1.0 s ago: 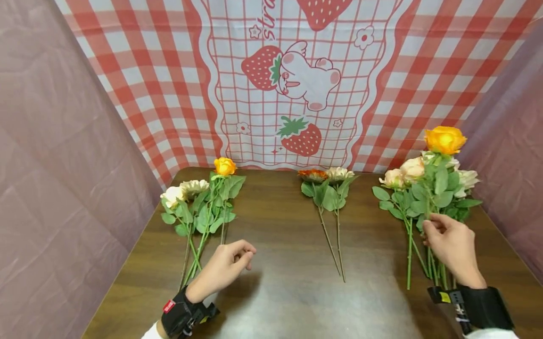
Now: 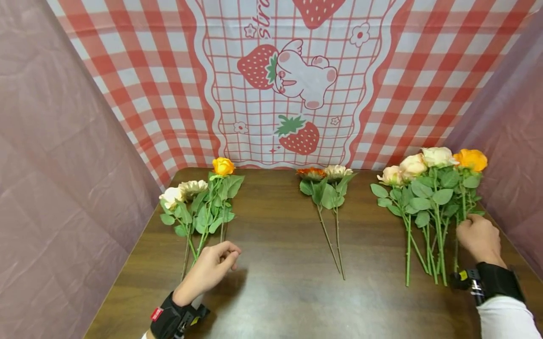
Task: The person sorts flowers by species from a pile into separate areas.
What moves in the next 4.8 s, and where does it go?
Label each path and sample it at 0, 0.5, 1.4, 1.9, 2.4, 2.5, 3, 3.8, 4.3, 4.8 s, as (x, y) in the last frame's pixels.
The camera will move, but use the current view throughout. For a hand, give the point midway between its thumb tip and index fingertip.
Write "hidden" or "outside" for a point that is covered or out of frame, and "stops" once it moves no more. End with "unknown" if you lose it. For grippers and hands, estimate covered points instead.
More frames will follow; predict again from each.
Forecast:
large peach rose: (182, 224) (182, 224) (182, 224) (181, 224) (185, 223) (185, 222) (188, 207) (212, 202) (201, 195) (250, 167)
left hand: (245, 252) (244, 253) (214, 252) (204, 250) (201, 246) (200, 242) (204, 236) (212, 249) (207, 234) (246, 241)
right hand: (472, 217) (483, 211) (492, 217) (412, 210) (347, 231) (340, 235) (330, 246) (325, 252) (319, 256) (281, 250)

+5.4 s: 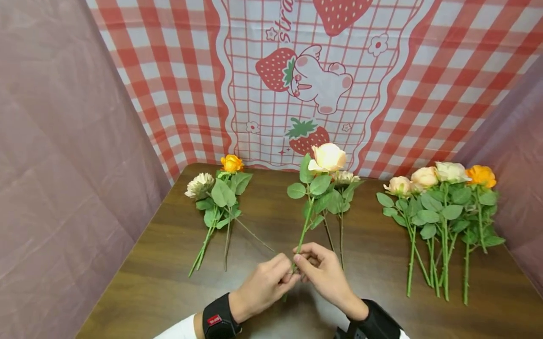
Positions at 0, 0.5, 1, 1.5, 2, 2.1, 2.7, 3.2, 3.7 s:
large peach rose: (314, 195) (409, 167) (442, 197) (435, 198) (411, 207) (412, 207) (444, 190) (439, 200) (435, 200)
left hand: (297, 277) (268, 268) (255, 262) (258, 243) stops
right hand: (299, 253) (400, 223) (437, 246) (424, 250) (418, 250) (417, 250) (433, 244) (426, 251) (426, 252)

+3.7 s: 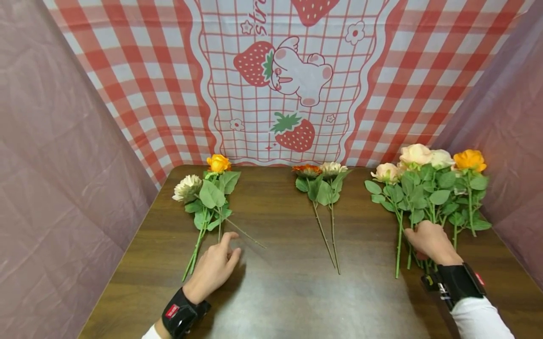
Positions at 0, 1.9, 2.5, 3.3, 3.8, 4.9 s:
large peach rose: (419, 186) (432, 190) stops
cream sunflower: (210, 206) (209, 206) (206, 207) (227, 178) (291, 190) (321, 191)
left hand: (245, 242) (251, 237) (245, 232) (268, 243) (299, 267) (226, 248)

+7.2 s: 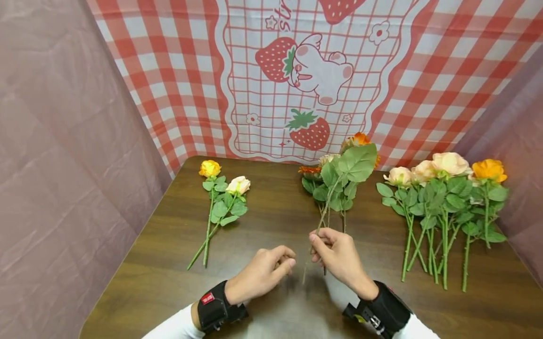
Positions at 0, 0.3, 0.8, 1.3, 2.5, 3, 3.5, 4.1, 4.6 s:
dark orange sunflower: (341, 177) (361, 173) (351, 190) (337, 191) (338, 199) (326, 198) (330, 200) stops
small orange rose: (212, 198) (212, 198) (212, 198) (212, 198) (217, 196) (216, 195) (217, 193) (260, 160) (327, 179)
dark orange sunflower: (316, 195) (316, 195) (316, 195) (307, 198) (298, 198) (291, 200) stops
cream sunflower: (345, 200) (345, 200) (345, 200) (331, 201) (324, 201) (314, 202) stops
left hand: (298, 259) (258, 242) (229, 237) (227, 239) (217, 239) (219, 237) (222, 233) (267, 241) (292, 257)
right hand: (315, 237) (353, 228) (353, 236) (341, 238) (342, 245) (329, 246) (329, 245) (299, 242) (315, 246)

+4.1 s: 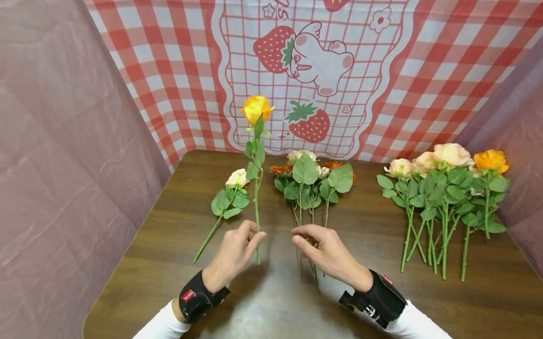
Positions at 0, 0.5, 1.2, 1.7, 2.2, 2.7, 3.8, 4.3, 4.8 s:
small orange rose: (257, 154) (323, 172) (403, 194) (406, 199) (397, 205) stops
small cream rose: (228, 202) (228, 202) (228, 202) (228, 202) (229, 202) (224, 195) (301, 193) (394, 173) (413, 193)
left hand: (267, 235) (292, 250) (215, 234) (213, 239) (214, 240) (215, 237) (308, 254) (278, 243) (267, 243)
right hand: (299, 236) (314, 239) (409, 240) (413, 243) (411, 248) unknown

